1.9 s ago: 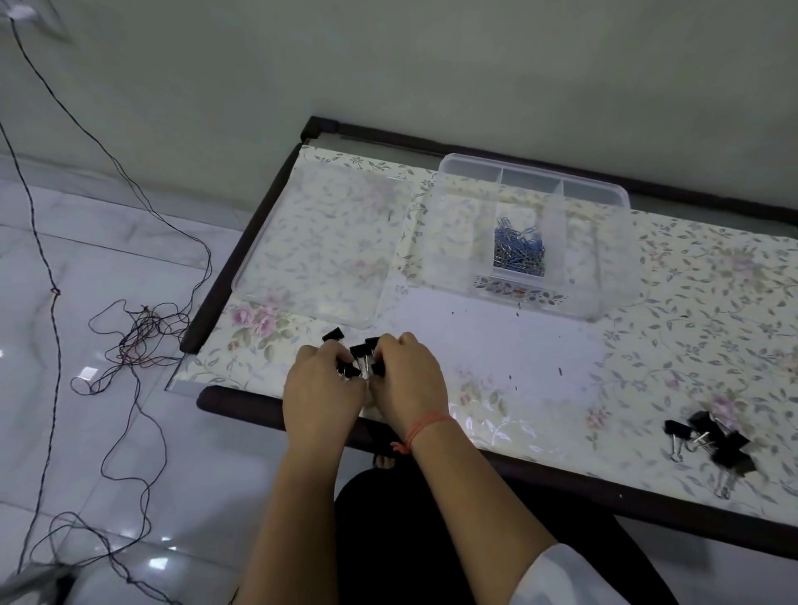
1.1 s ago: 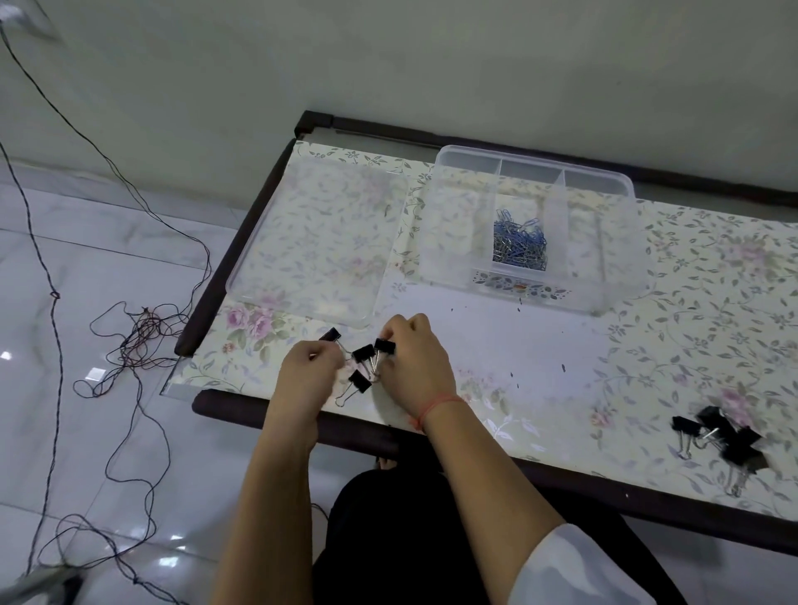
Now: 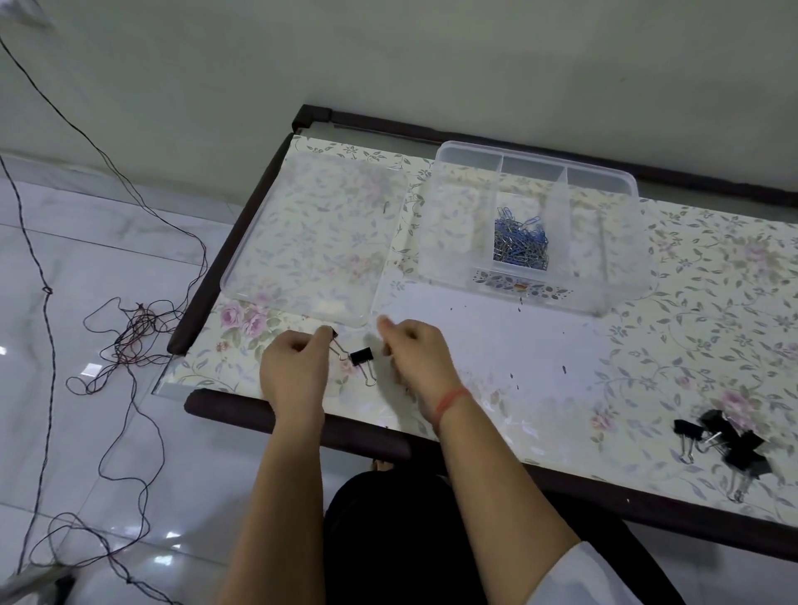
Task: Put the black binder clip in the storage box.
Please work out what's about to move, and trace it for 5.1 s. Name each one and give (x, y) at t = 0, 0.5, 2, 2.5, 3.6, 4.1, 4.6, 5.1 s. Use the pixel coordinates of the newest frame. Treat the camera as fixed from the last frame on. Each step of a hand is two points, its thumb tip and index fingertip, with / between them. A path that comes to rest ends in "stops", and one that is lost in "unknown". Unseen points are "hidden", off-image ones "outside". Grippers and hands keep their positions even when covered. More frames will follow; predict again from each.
bunch of black binder clips: (359, 355) (360, 356) (604, 258) stops
bunch of black binder clips: (724, 444) (724, 444) (724, 444) (702, 436) (672, 401) (684, 399) (670, 389) (725, 412)
left hand: (326, 329)/(322, 347) (322, 334)/(312, 343) (615, 211)/(635, 220) (700, 436)/(692, 406) (650, 406)/(650, 390) (703, 403)/(660, 373) (653, 366)/(672, 375) (691, 374)/(665, 350)
right hand: (381, 318)/(390, 347) (352, 355)/(374, 343) (689, 231)/(662, 231) (729, 464)/(743, 446) (703, 420)/(722, 404) (781, 426)/(760, 405) (717, 400)/(744, 406) (787, 424)/(767, 434)

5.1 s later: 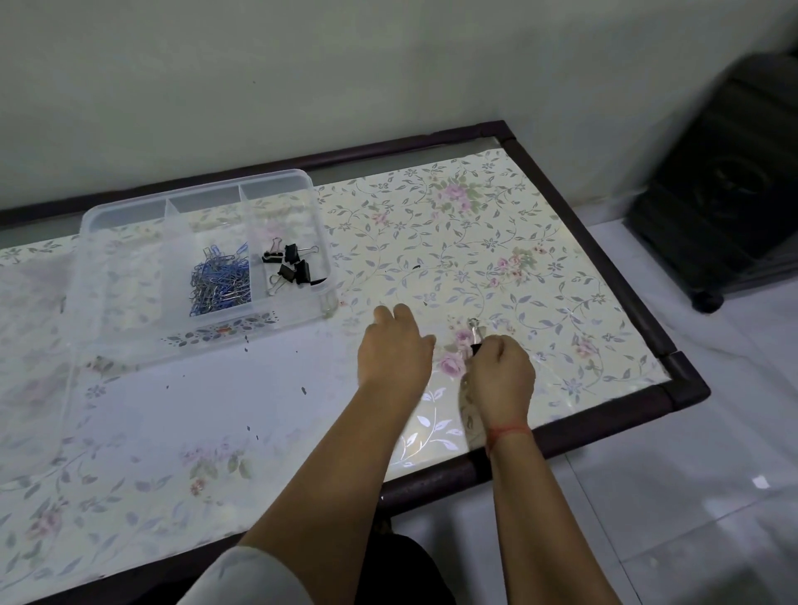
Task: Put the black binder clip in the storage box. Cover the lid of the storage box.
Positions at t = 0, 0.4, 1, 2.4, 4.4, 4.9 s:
clear plastic lid: (34, 362) (34, 362) (34, 362) (34, 362) outside (205, 339)
bunch of black binder clips: (475, 346) (475, 366) (451, 381) (255, 246) hidden hidden
left hand: (421, 333)/(397, 320) (394, 343)/(393, 346) (404, 385)/(382, 392) (217, 194)/(257, 198) outside outside
right hand: (498, 341)/(481, 361) (475, 334)/(469, 356) (454, 334)/(450, 364) (292, 196)/(283, 193) outside (300, 352)/(300, 333)

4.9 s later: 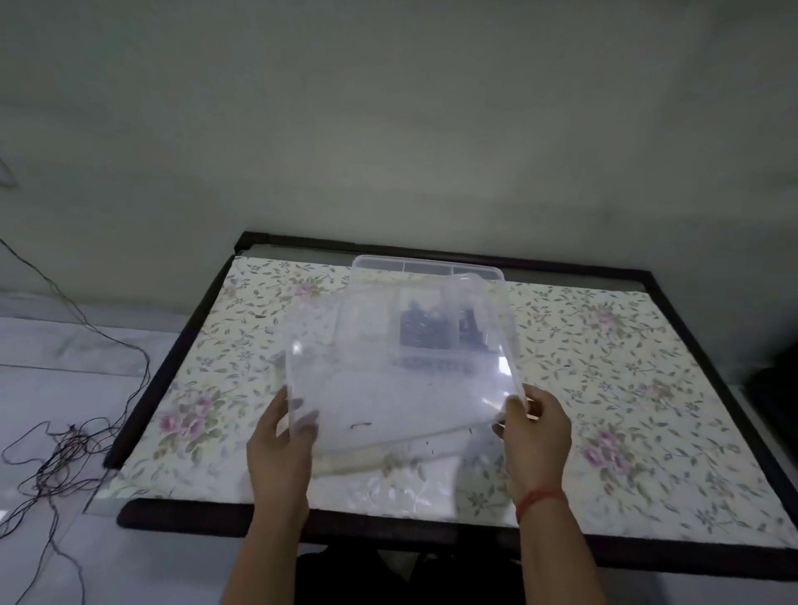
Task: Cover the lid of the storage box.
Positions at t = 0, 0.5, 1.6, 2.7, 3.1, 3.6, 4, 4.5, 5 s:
clear plastic lid: (401, 364) (433, 301) (425, 309) (426, 309) (423, 313) (427, 389) (426, 383) (424, 362) (426, 291)
clear compartment storage box: (426, 318) (426, 318) (426, 314) (427, 314) (424, 318) (428, 404) (427, 397) (425, 371) (427, 300)
left hand: (312, 422)/(290, 385) (346, 320)/(340, 299) (340, 294)/(333, 305) (343, 288)/(338, 318) (337, 297)/(338, 326) (324, 382)/(320, 405) (325, 384)/(320, 399) (331, 363)/(325, 370) (371, 323)/(344, 303)
right hand: (514, 398)/(513, 385) (514, 340)/(519, 338) (518, 306)/(511, 317) (515, 303)/(508, 333) (512, 310)/(507, 329) (534, 395)/(526, 415) (531, 394)/(524, 403) (520, 367)/(526, 366) (468, 327)/(509, 308)

